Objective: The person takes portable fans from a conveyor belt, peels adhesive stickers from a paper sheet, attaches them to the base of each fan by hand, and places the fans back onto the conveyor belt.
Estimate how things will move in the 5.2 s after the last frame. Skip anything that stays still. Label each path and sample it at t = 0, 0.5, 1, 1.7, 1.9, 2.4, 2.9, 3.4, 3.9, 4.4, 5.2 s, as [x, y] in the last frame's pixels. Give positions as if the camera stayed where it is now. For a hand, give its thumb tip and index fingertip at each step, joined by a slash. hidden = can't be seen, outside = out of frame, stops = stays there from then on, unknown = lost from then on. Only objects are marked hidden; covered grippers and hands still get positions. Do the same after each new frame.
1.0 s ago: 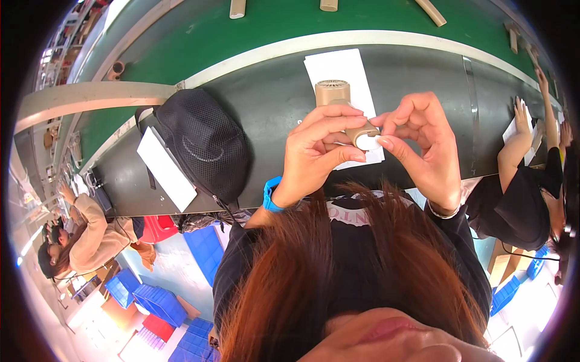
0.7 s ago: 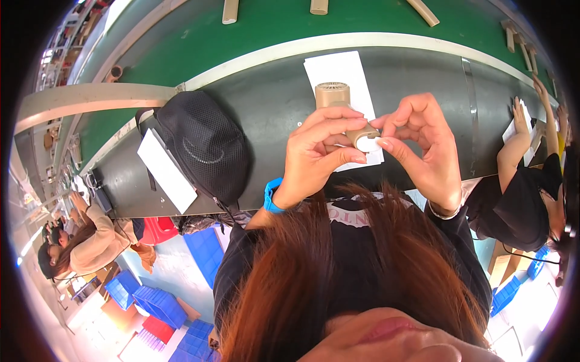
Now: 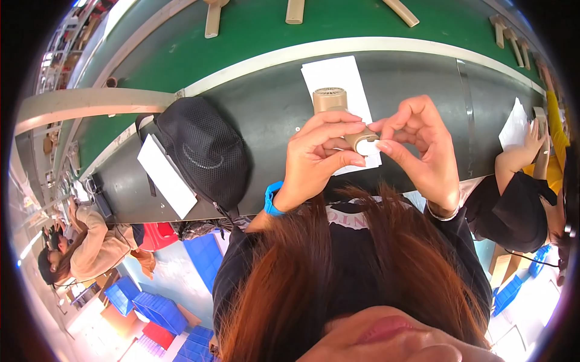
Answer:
beige handheld fan: [338, 114] [341, 115] [344, 115] [342, 116] [329, 116] [305, 109] outside outside stops
beige handheld fan: [295, 8] [295, 8] [295, 8] [295, 8] [295, 8] [295, 8] [212, 16] [195, 25] [320, 122] [324, 125] [324, 126]
small white sticker: [365, 147] [370, 151] [373, 150] [376, 153] [351, 143] [306, 135] [373, 2] [343, 1] stops
left hand: [361, 159]/[360, 124] [362, 160]/[362, 126] [363, 156]/[364, 132] [362, 152]/[363, 133] [347, 138]/[347, 118] [353, 126]/[329, 112] [221, 32]/[207, 28] [190, 9]/[167, 12] [335, 70]/[340, 77] [336, 78]/[344, 84] [335, 81]/[342, 84]
right hand: [382, 141]/[397, 121] [381, 142]/[399, 123] [381, 147]/[398, 126] [387, 140]/[403, 115] [373, 124]/[371, 96] [332, 123]/[319, 105] [385, 6]/outside [390, 49]/[382, 30] [357, 135]/[357, 127] [360, 136]/[360, 129] [365, 132]/[366, 127]

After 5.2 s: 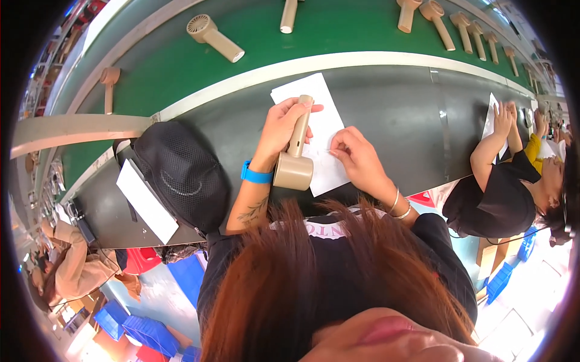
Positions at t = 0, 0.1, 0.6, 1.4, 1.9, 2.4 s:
beige handheld fan: [296, 148] [296, 148] [301, 119] stops
small white sticker: hidden [336, 148] [376, 120] [332, 150] stops
left hand: [306, 101]/[313, 103] [305, 101]/[313, 102] [333, 130]/[317, 97] [331, 163]/[320, 119] [328, 161]/[325, 125] [328, 162]/[325, 126]
right hand: [336, 149]/[337, 144] [342, 146]/[344, 142] [385, 123]/[387, 115] [346, 147]/[362, 105] [344, 148]/[360, 116] [343, 148]/[360, 118]

